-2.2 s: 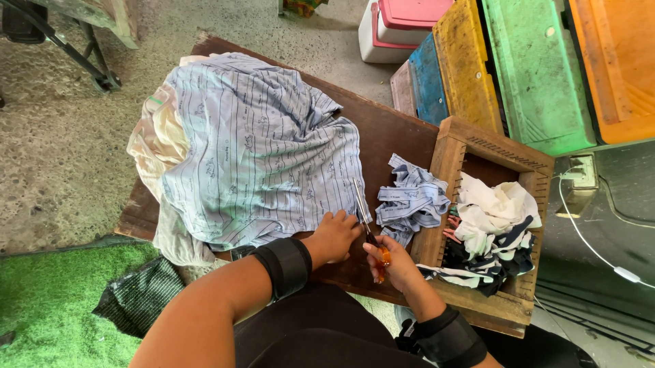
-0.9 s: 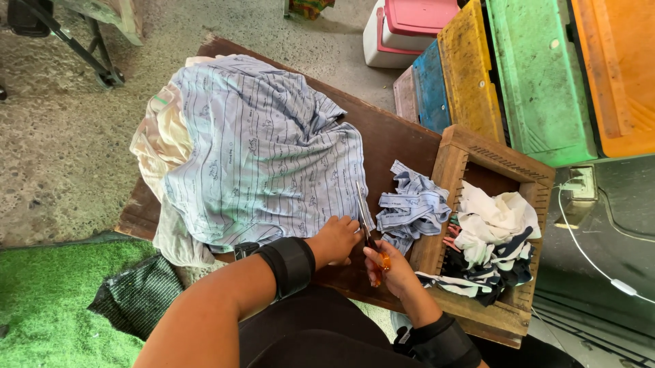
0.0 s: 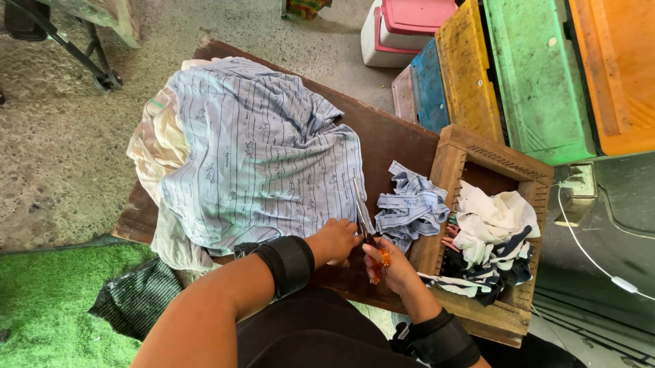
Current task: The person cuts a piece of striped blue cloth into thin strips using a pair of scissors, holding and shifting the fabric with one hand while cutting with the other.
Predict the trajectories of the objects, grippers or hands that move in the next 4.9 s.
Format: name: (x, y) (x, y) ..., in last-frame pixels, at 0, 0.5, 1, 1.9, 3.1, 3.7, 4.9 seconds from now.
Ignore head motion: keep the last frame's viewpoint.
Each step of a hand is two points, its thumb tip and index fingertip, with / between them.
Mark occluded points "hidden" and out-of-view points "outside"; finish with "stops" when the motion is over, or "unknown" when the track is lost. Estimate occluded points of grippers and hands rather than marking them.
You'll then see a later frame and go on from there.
orange-handled scissors: (369, 238) (367, 234) (370, 236) (367, 232) (365, 226) stops
left hand: (345, 268)/(358, 239) (344, 270)/(356, 246) (352, 253)/(349, 225) (348, 259)/(359, 227) (343, 269)/(352, 240) (345, 270)/(352, 242) (342, 250)/(354, 221)
right hand: (365, 246)/(366, 245) (363, 243)/(364, 238) (365, 245)/(365, 240) (363, 240)/(364, 236) (362, 231)/(360, 230) stops

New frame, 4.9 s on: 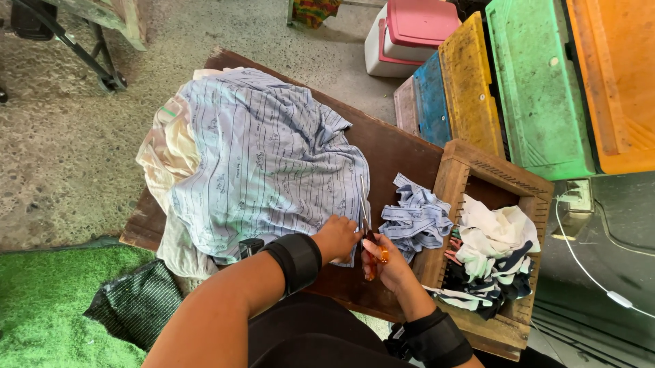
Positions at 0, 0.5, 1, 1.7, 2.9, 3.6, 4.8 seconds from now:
left hand: (346, 261)/(359, 232) (345, 270)/(361, 236) (342, 275)/(360, 243) (341, 282)/(361, 249) (352, 237)/(364, 218) (347, 257)/(358, 238) (344, 272)/(355, 246)

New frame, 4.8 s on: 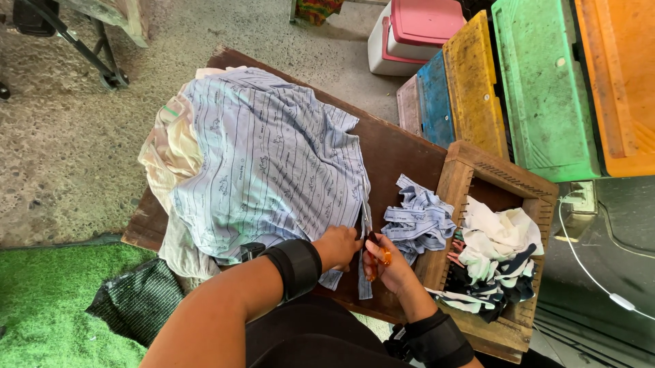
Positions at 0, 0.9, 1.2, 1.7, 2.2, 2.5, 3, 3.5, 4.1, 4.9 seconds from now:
orange-handled scissors: (370, 236) (371, 234) (373, 248) (365, 272) (362, 253) (365, 244) (362, 240) (362, 234) (363, 228) (363, 220)
large striped blue cloth: (272, 168) (273, 166) (271, 163) (272, 164) (272, 147) (272, 154) (269, 167) stops
left hand: (345, 272)/(356, 246) (344, 275)/(358, 248) (362, 187)/(361, 185) (364, 149)/(364, 151) (378, 131)/(383, 128) (347, 214)/(347, 206) (337, 268)/(352, 236) (340, 263)/(347, 247) stops
right hand: (370, 241)/(365, 238) (369, 239)/(367, 237) (367, 256)/(371, 250) (355, 273)/(362, 266) (355, 258)/(358, 252) (361, 249)/(358, 250) (358, 247)/(357, 245) (357, 240)/(357, 238) (360, 234)/(360, 234) (359, 224)/(359, 227)

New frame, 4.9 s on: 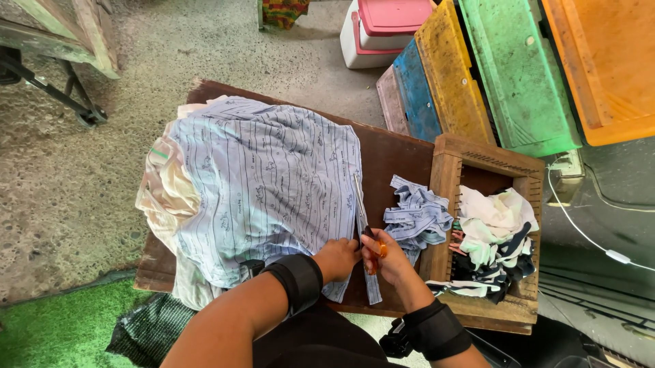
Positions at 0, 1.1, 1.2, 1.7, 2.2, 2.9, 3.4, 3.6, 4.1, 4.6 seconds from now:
orange-handled scissors: (366, 230) (366, 227) (364, 226) (365, 224) (366, 221) (364, 216) stops
left hand: (349, 268)/(358, 257) (350, 242)/(351, 225) (349, 240)/(354, 217) (350, 253)/(356, 223) (349, 246)/(352, 232) (348, 251)/(353, 235) (347, 255)/(352, 240) (346, 256)/(352, 242) (350, 231)/(354, 212) (351, 249)/(350, 224)
right hand: (364, 235)/(364, 237) (362, 234)/(363, 234) (361, 234)/(361, 232) (361, 231)/(361, 231) (361, 227)/(361, 227) (360, 222)/(361, 224) stops

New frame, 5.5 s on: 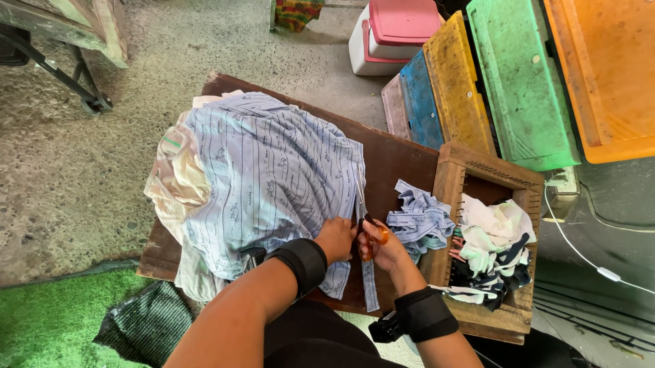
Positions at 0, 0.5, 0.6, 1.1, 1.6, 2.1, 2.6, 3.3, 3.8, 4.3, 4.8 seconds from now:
orange-handled scissors: (366, 217) (368, 215) (367, 214) (366, 214) (367, 214) (375, 243) (360, 256) (363, 265) (369, 241) (362, 241) (356, 240)
large striped blue cloth: (272, 185) (272, 185) (271, 186) (272, 185) (272, 186) (271, 187) (258, 195) (274, 183) (263, 190) (259, 196) (260, 197)
left hand: (349, 259)/(351, 231) (342, 263)/(352, 234) (342, 263)/(353, 235) (342, 263)/(355, 235) (342, 267)/(355, 242) (343, 237)/(352, 221) (333, 130)/(330, 130) (363, 135)/(369, 126) (342, 234)/(346, 219) (337, 264)/(351, 229) (335, 271)/(347, 241)
right hand: (366, 221)/(362, 229) (367, 219)/(370, 231) (365, 219)/(367, 231) (364, 219)/(366, 226) (364, 217)/(367, 225) (370, 250)/(369, 247) (358, 283)/(366, 252) (351, 285)/(362, 261) (365, 247)/(364, 243) (361, 249)/(358, 246) (354, 245)/(350, 246)

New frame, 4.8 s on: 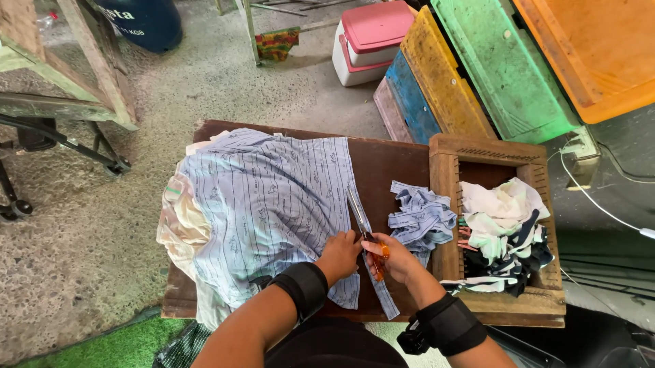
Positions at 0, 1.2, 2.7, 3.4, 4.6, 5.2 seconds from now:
orange-handled scissors: (366, 235) (365, 218) (360, 208) (362, 213) (360, 199) (359, 198)
left hand: (355, 269)/(361, 238) (359, 264)/(363, 250) (354, 236)/(350, 222) (355, 256)/(354, 233) (348, 221)/(350, 202) (352, 237)/(350, 219)
right hand: (365, 240)/(362, 242) (362, 224)/(363, 227) (355, 214)/(357, 216) (359, 218)/(360, 220) (357, 202)/(360, 208) (355, 200)/(357, 205)

